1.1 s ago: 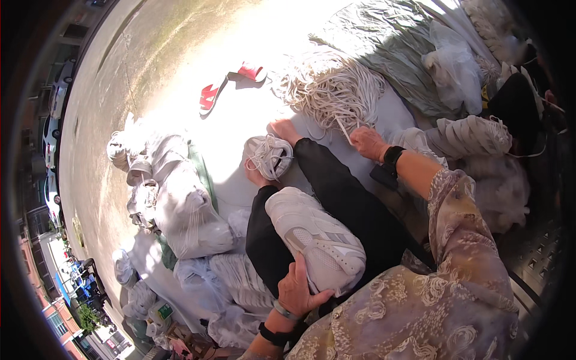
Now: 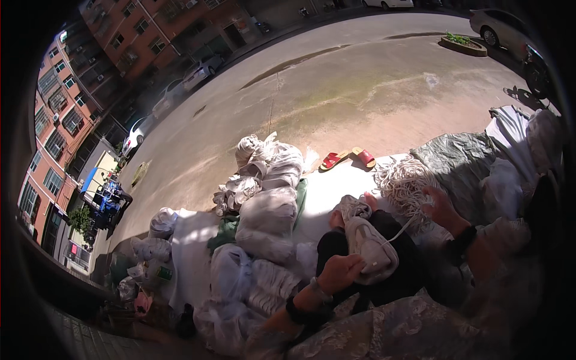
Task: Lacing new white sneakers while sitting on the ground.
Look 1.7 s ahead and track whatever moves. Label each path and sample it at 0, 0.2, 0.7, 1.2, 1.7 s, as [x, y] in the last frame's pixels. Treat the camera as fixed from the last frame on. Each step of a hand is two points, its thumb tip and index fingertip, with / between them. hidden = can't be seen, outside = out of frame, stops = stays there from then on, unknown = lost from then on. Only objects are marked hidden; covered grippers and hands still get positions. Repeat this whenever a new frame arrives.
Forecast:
left hand: [363, 262]/[362, 260] [378, 263]/[375, 259] [359, 261]/[357, 261] [381, 267]/[376, 260] [370, 266]/[368, 263]
right hand: [424, 204]/[425, 189] [374, 264]/[369, 250] [405, 235]/[409, 235] [373, 265]/[371, 259] [377, 262]/[371, 261]

